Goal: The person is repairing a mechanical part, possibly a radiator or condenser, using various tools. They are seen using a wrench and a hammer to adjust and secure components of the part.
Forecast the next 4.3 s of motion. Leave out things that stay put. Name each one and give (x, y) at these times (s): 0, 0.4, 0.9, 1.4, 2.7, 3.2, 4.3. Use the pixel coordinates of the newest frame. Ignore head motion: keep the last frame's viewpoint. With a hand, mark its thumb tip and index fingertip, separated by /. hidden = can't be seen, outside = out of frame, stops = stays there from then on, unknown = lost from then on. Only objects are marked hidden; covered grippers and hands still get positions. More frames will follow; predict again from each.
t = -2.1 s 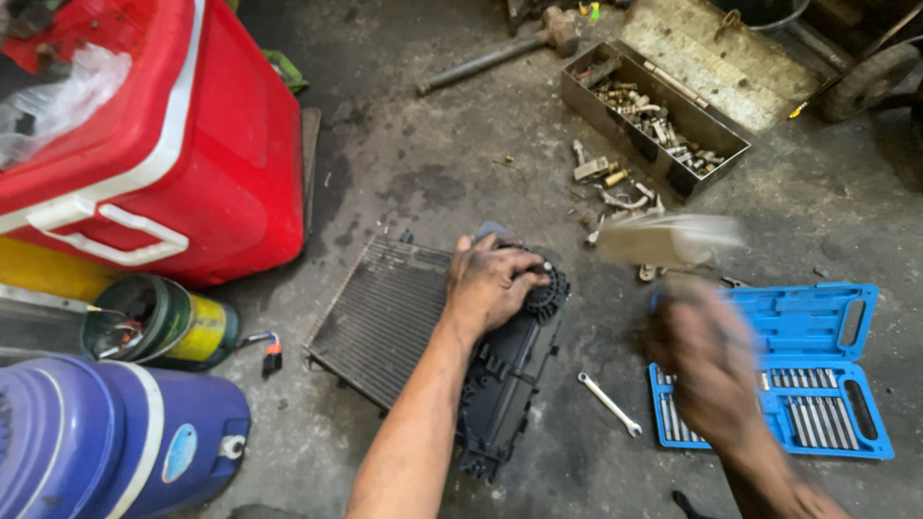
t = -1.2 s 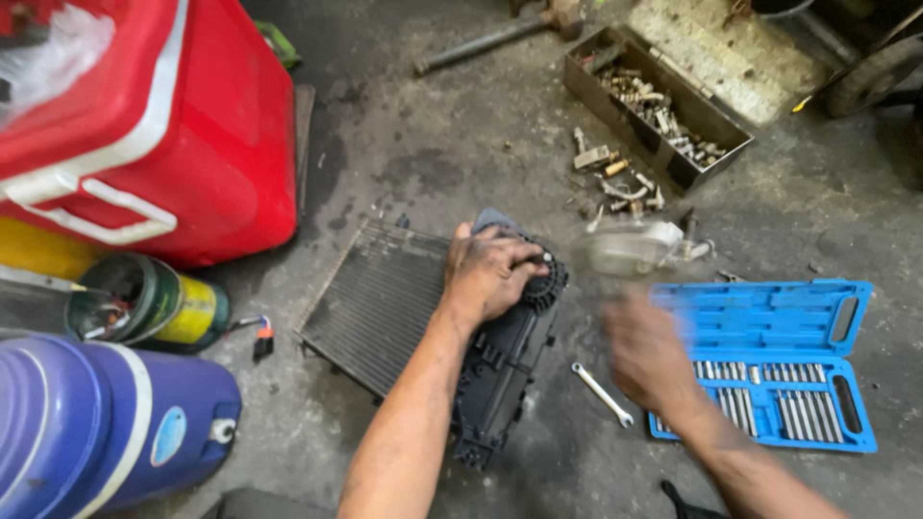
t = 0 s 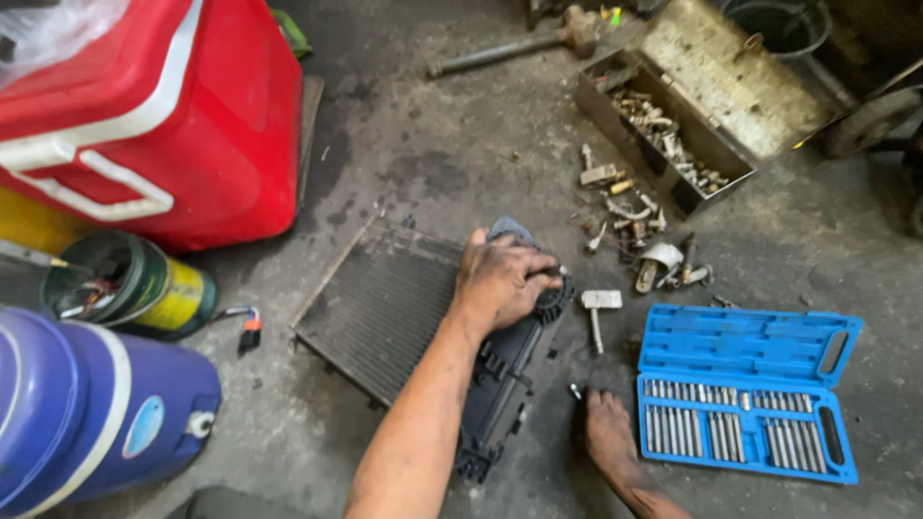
silver combination wrench: (581, 398) (579, 328) (553, 322) (594, 313) (562, 324) (562, 326) (532, 307)
long steel driver bit: (560, 270) (562, 269) (558, 270) (561, 269) (556, 274) (555, 277) (533, 270)
left hand: (555, 284)/(551, 268) (555, 283)/(552, 267) (551, 279)/(555, 265) (555, 280)/(553, 266) (549, 281)/(553, 268) (547, 286)/(550, 272) (537, 297)/(536, 285)
right hand: (593, 416)/(590, 389) (592, 308)/(575, 316) (564, 289)/(544, 296) (597, 291)/(572, 289) (563, 285)/(552, 297) (544, 311)/(535, 290) (530, 329)/(526, 313)

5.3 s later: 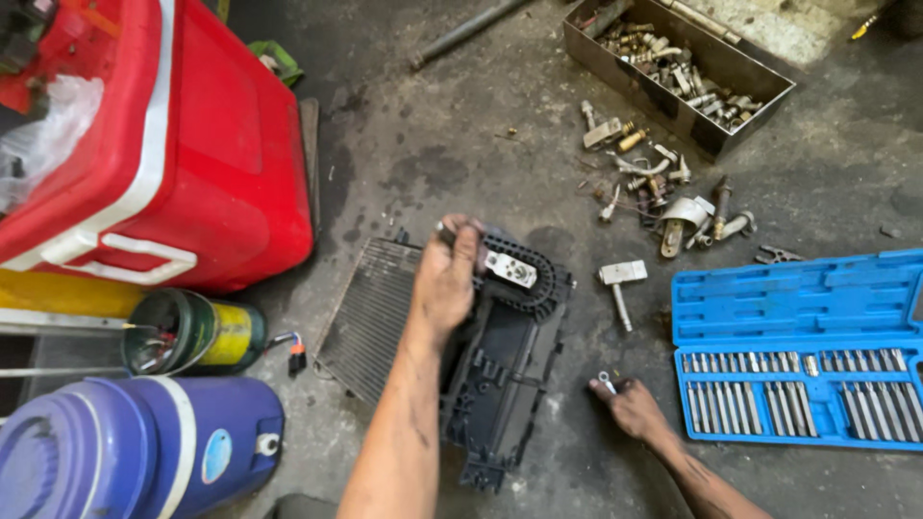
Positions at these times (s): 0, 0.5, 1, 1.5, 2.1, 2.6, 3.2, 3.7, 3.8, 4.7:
silver combination wrench: (610, 386) (611, 389) (602, 382) (678, 385) (596, 317) (609, 341) (601, 335) stops
long steel driver bit: (447, 235) (412, 238) (430, 255) (467, 241) (519, 221) (518, 239) (521, 253) (520, 260) (522, 263) (527, 279)
finned radiator core with black plastic housing: (454, 346) (454, 346) (446, 345) (426, 348) (429, 360) stops
left hand: (470, 228)/(485, 235) (409, 223)/(438, 233) (425, 239)/(447, 250) (441, 238)/(466, 244) (525, 238)/(517, 233) (520, 259)/(512, 249) (522, 278)/(513, 264) (520, 280)/(520, 262) (518, 284)/(522, 265) (518, 286)/(522, 275)
right hand: (588, 384)/(597, 386) (588, 380)/(602, 395) (582, 372)/(598, 386) (659, 375)/(680, 374) (591, 325)/(607, 323) (600, 356)/(611, 363) (589, 352)/(601, 353) (588, 350)/(600, 351) (588, 351)/(600, 350) (619, 298)/(634, 304)

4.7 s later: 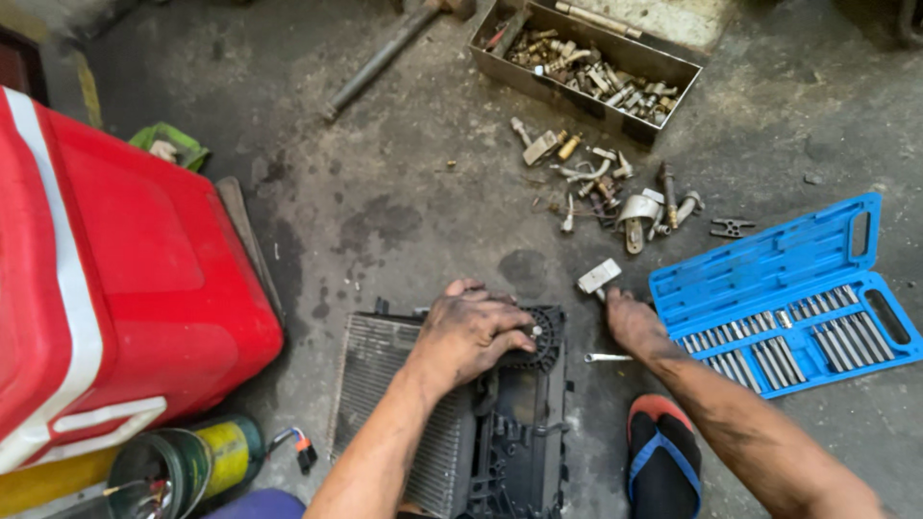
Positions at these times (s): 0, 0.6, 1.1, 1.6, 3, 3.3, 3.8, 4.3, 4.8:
small metal hammer: (598, 280) (605, 338) (721, 374) (664, 318) (657, 285) (630, 307) (868, 373) (618, 332) (838, 409)
left hand: (529, 343)/(527, 327) (529, 338)/(530, 319) (527, 337)/(530, 324) (528, 340)/(530, 324) (532, 373)/(539, 295) (535, 366)/(552, 314) (529, 341)/(536, 324) stops
right hand: (604, 297)/(619, 298) (628, 381)/(608, 359) (666, 394)/(643, 382) (676, 373)/(652, 370) (665, 336)/(655, 344) (640, 350)/(639, 363) (678, 397)/(664, 396) (640, 379)/(634, 390) (641, 387)/(636, 394)

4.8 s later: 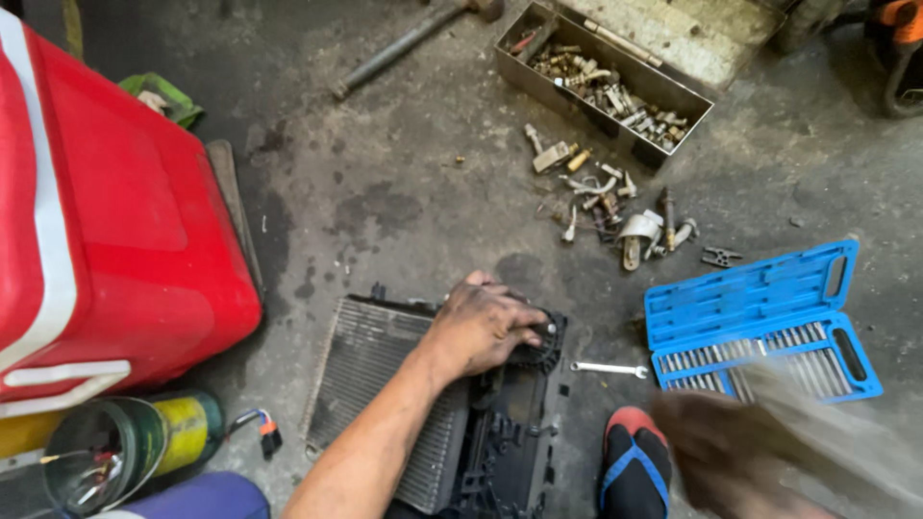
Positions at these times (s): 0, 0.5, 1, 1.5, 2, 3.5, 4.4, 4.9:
small metal hammer: (822, 432) (700, 327) (584, 339) (823, 364) (593, 343) (576, 246) stops
silver combination wrench: (610, 369) (610, 369) (610, 369) (610, 369) (610, 369) (590, 377) (564, 365) (555, 391)
right hand: (633, 399)/(625, 406) (667, 385)/(638, 395) (650, 398)/(643, 418) (644, 425)/(654, 425) (628, 390)/(639, 425) (607, 391)/(598, 374) (573, 352)/(555, 363) (560, 352)/(537, 361)

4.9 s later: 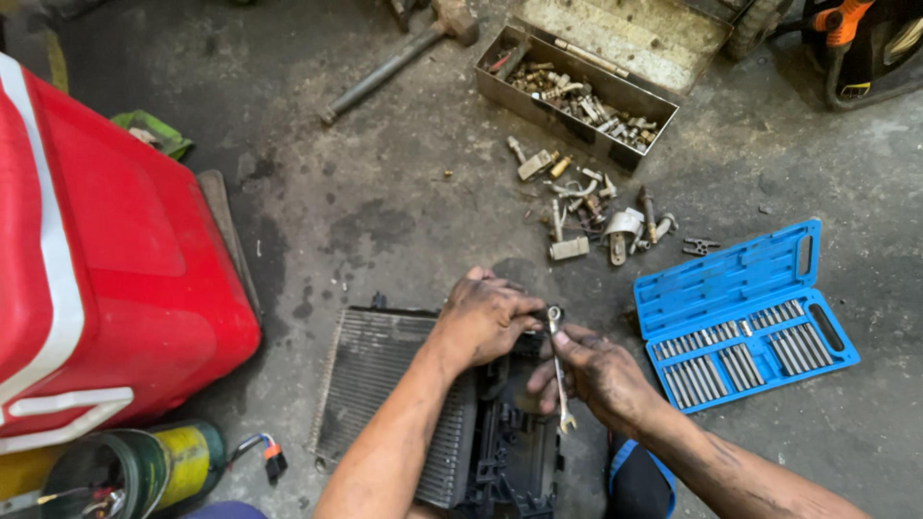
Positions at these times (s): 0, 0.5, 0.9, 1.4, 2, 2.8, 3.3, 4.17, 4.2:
silver combination wrench: (560, 371) (564, 354) (566, 357) (563, 347) hidden hidden (584, 378) (643, 340) (643, 340)
long steel driver bit: (548, 313) (549, 316) hidden hidden hidden hidden (560, 399) (592, 345) (591, 345)
finned radiator core with black plastic housing: (443, 408) (443, 408) (447, 406) (441, 406) (433, 398) (445, 386) (462, 396) (458, 389) (458, 389)
left hand: (534, 326)/(539, 309) (535, 331)/(541, 312) (563, 316)/(552, 320) (569, 325)/(551, 332) (584, 333)/(566, 338) (588, 354)/(568, 348) (537, 354)/(541, 334) (519, 287)/(515, 279) (520, 288)/(516, 278)
right hand: (561, 332)/(540, 344) (559, 336)/(551, 355) (558, 338)/(549, 359) (557, 355)/(561, 376) (576, 374)/(562, 386) (594, 385)/(582, 384) (570, 414)/(578, 387) (606, 360)/(596, 353) (605, 360)/(596, 353)

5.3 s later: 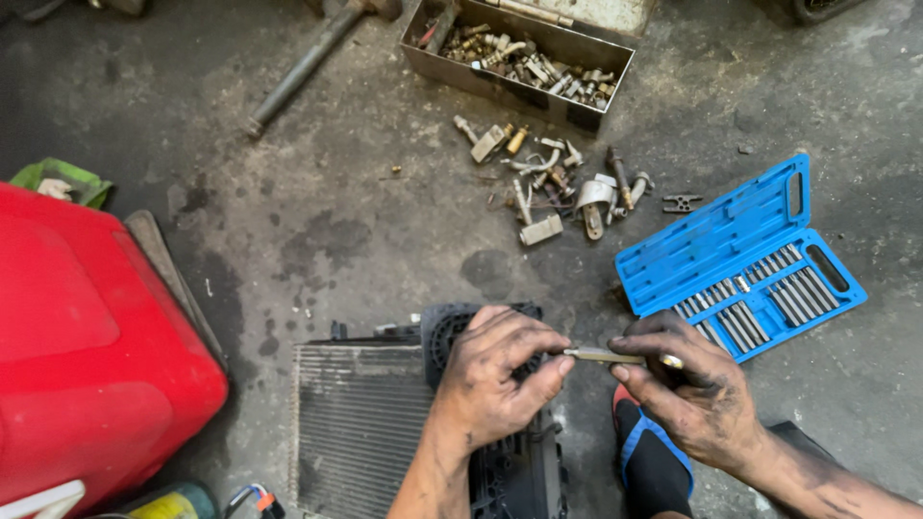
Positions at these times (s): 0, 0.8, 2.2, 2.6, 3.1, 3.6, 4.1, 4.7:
small metal hammer: (537, 226) (537, 226) (537, 226) (537, 226) (537, 226) (537, 226) (530, 226) (607, 285)
silver combination wrench: (668, 362) (688, 368) (549, 324) (546, 327) (535, 344) (557, 278) (555, 288) (555, 288)
long steel driver bit: (604, 356) (600, 357) (519, 319) (520, 321) (518, 331) (525, 329) (529, 331) (529, 323)
left hand: (567, 365)/(559, 345) (569, 371)/(559, 351) (464, 297)/(464, 288) (466, 300)/(467, 289) (506, 351)/(505, 313) (507, 343)/(503, 318) (508, 341)/(503, 317) (511, 335)/(507, 313)
right hand: (621, 376)/(615, 348) (631, 375)/(632, 354) (527, 328)/(524, 310) (524, 333)/(525, 310) (516, 345)/(516, 320) (549, 293)/(554, 285) (519, 219)/(518, 209) (656, 324)/(644, 341)

